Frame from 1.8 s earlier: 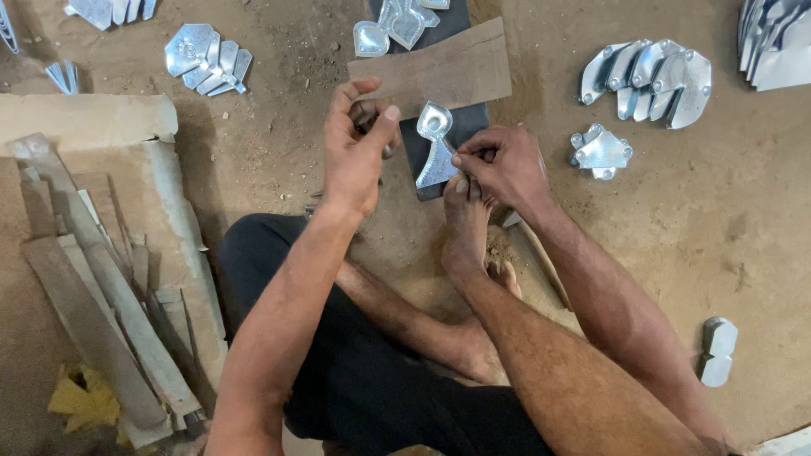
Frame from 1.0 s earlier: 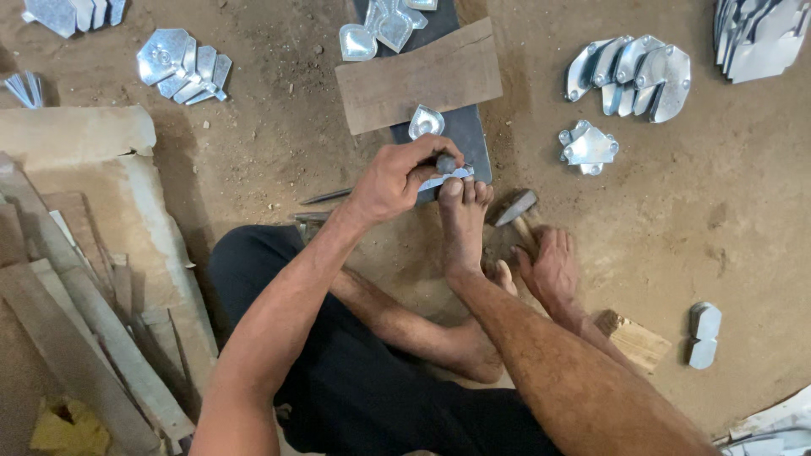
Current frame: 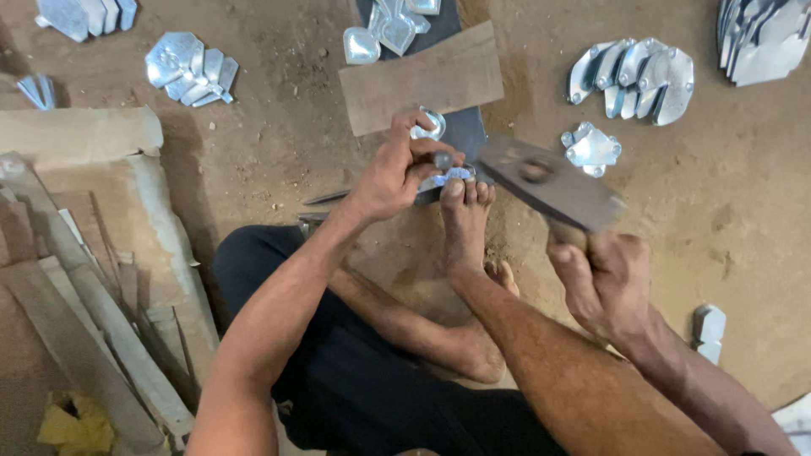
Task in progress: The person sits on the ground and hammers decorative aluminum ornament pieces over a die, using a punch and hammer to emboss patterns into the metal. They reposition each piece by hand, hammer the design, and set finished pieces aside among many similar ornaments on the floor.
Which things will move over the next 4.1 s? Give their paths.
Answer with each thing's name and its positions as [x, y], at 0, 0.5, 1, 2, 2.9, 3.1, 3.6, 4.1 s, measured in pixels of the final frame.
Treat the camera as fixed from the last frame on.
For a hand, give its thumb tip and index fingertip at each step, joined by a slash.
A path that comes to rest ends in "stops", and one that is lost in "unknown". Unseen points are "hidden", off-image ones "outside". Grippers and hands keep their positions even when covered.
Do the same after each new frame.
wooden-handled hammer: [561, 209] [496, 191] [520, 229] [505, 201] [504, 222] [488, 195] [542, 233] [509, 229]
right hand: [548, 229]/[539, 236] [524, 238]/[537, 248] [523, 238]/[527, 233] [527, 243]/[530, 247] [519, 248]/[526, 251] [521, 243]/[529, 257] [526, 246]/[534, 260] [519, 254]/[533, 260]

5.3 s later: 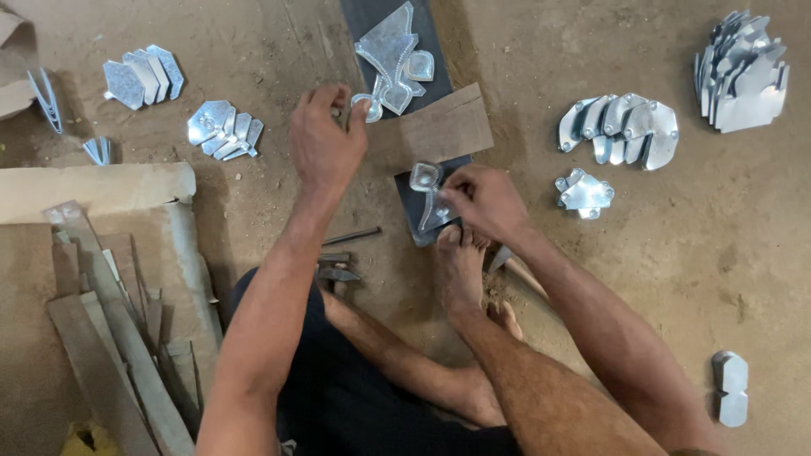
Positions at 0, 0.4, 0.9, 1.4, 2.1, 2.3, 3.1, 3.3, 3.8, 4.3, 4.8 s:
flared aluminum ornament with spade tip: [431, 199] [507, 169] [499, 164] stops
flared aluminum ornament with spade tip: [392, 60] [392, 60] [393, 66] [446, 188] [437, 185] [440, 183] [439, 181] [438, 184] [438, 184] [446, 175] [439, 175]
left hand: [370, 98]/[348, 86] [392, 100]/[363, 86] [402, 74]/[389, 30] [443, 164]/[430, 143] [433, 204]/[429, 194] [435, 203]/[432, 194] [432, 202]/[430, 191] [431, 206]/[428, 197] [432, 205]/[429, 196] [443, 196]/[456, 164] [442, 207]/[463, 187]
right hand: [438, 187]/[445, 180] [501, 148]/[510, 143] [544, 126]/[546, 124] [452, 191]/[450, 179] [449, 205]/[451, 195] [453, 202]/[456, 190] [453, 200]/[454, 189] [451, 203]/[451, 193] [449, 201]/[452, 191] [459, 200]/[459, 199] [515, 276]/[535, 253]

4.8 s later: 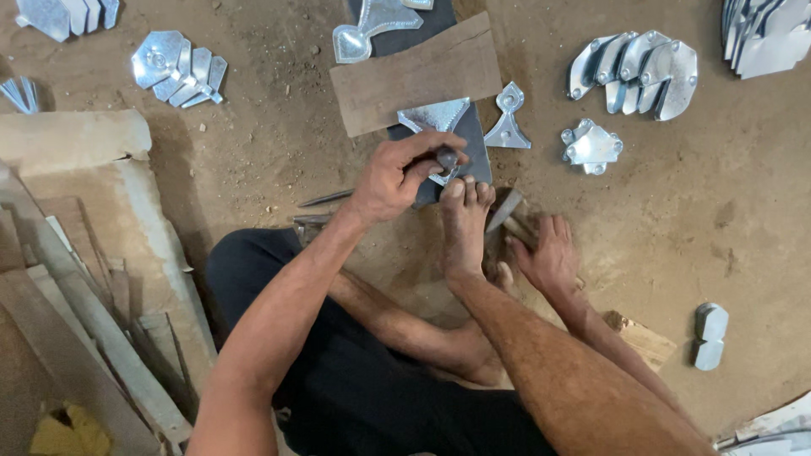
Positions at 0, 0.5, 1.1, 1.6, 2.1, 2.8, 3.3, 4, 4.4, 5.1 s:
wooden-handled hammer: [523, 233] [637, 263] [584, 225] [534, 195] [495, 200] [551, 210] [511, 206] [581, 236] [497, 200] [566, 224]
left hand: [438, 162]/[463, 139] [431, 169]/[453, 127] [432, 162]/[441, 114] [428, 164]/[441, 114] [432, 167]/[449, 128] [432, 162]/[437, 117] [431, 161]/[441, 120] stops
right hand: [511, 234]/[533, 210] [560, 248]/[563, 257] [532, 256]/[533, 249] [538, 235]/[539, 240] [527, 246]/[534, 247] [537, 238]/[543, 254] [531, 244]/[538, 254] [552, 244]/[546, 260] [524, 248]/[532, 246] [539, 243]/[535, 253]

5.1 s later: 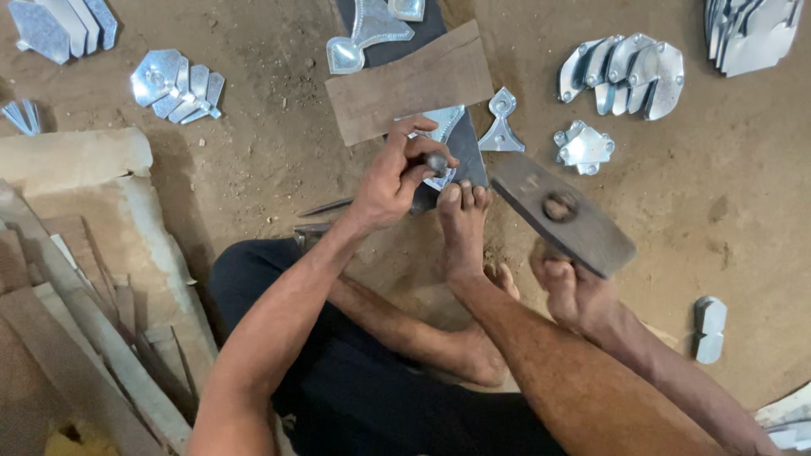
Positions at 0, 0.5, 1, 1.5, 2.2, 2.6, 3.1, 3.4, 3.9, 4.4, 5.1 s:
wooden-handled hammer: [561, 225] [533, 213] [528, 253] stops
short steel punch: [436, 163] [439, 166] hidden hidden hidden hidden hidden hidden hidden hidden [365, 131]
flared aluminum ornament with spade tip: [437, 132] [437, 132] [436, 161] [420, 132] [428, 157] [431, 151] [430, 150] [434, 135] [430, 154] [432, 152] [428, 157]
left hand: [431, 166]/[438, 124] [430, 169]/[444, 130] [453, 132]/[449, 130] [401, 145]/[396, 135] [418, 164]/[413, 161] [420, 158]/[415, 157] [418, 157]/[415, 152] [418, 147]/[415, 143] [419, 162]/[415, 158] [420, 159]/[414, 151] [401, 127]/[384, 95]
right hand: [536, 245]/[533, 254] [539, 243]/[543, 253] [512, 190]/[516, 175] [430, 138]/[430, 125] [447, 159]/[452, 149] [453, 156]/[457, 151] [450, 155]/[455, 146] [458, 147]/[464, 137] [444, 160]/[449, 151] stops

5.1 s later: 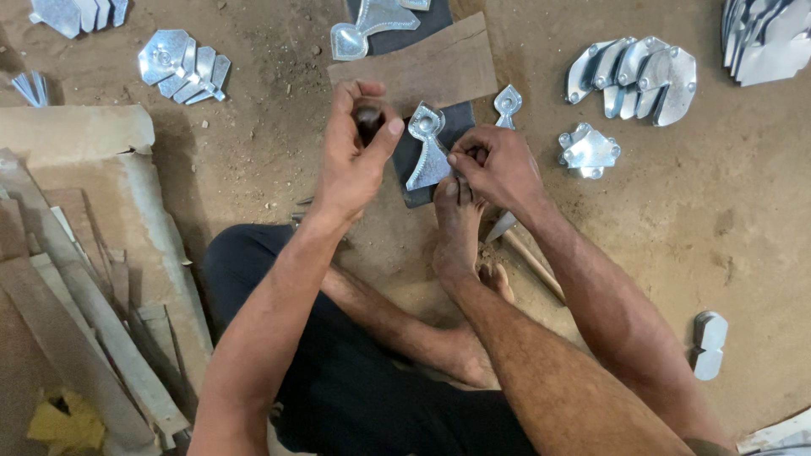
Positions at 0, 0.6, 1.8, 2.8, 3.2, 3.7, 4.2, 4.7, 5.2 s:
wooden-handled hammer: [523, 252] [523, 252] [619, 223] [561, 245] [487, 199] [530, 243] [564, 218] [520, 190] [489, 194]
short steel punch: [367, 120] [438, 151] [438, 154] [440, 163] [440, 163] [441, 163] [436, 154] [437, 159] hidden
left hand: [404, 118]/[388, 85] [437, 162]/[458, 139] [433, 157]/[424, 129] [432, 163]/[434, 130] [432, 158]/[433, 118] [429, 166]/[437, 110] [434, 156]/[425, 101] [432, 159]/[433, 104] [423, 167]/[444, 119]
right hand: [446, 157]/[453, 150] [453, 157]/[454, 146] [563, 233]/[558, 216] [526, 246]/[530, 234] [512, 245]/[523, 250] [523, 246]/[526, 248] [542, 246]/[537, 256] [531, 236]/[531, 257] [535, 248]/[536, 263]

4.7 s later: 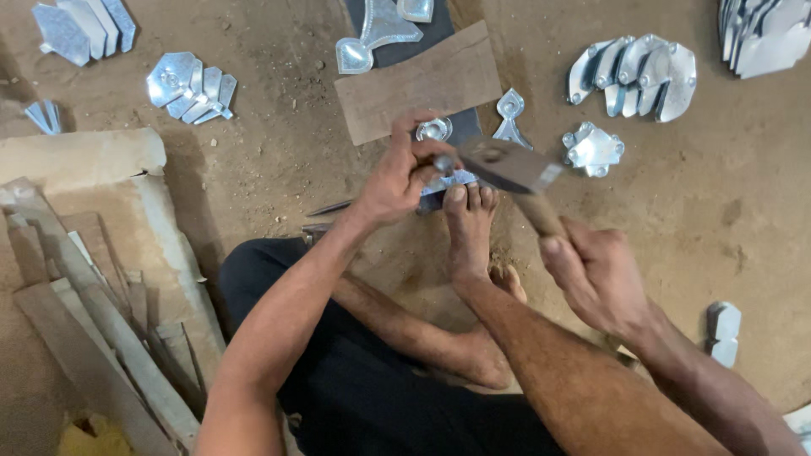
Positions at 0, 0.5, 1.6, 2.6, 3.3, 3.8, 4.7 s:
wooden-handled hammer: [528, 193] [497, 197] [524, 216] [538, 255] stops
flared aluminum ornament with spade tip: [437, 151] [437, 151] [437, 151] [546, 105] [535, 116] stops
flared aluminum ornament with spade tip: [378, 29] [378, 29] [378, 29] [379, 30] [418, 90] [435, 141] [441, 123]
left hand: [438, 165]/[437, 111] [429, 173]/[449, 125] [434, 174]/[456, 119] [376, 18]/[348, 10] [408, 88]/[410, 102] [429, 168]/[425, 157] [430, 158]/[429, 146]
right hand: [541, 237]/[541, 257] [545, 248]/[547, 263] [552, 246]/[548, 251] [534, 84]/[535, 81] [450, 134]/[451, 121] [445, 162]/[448, 151] [460, 149]/[459, 137]

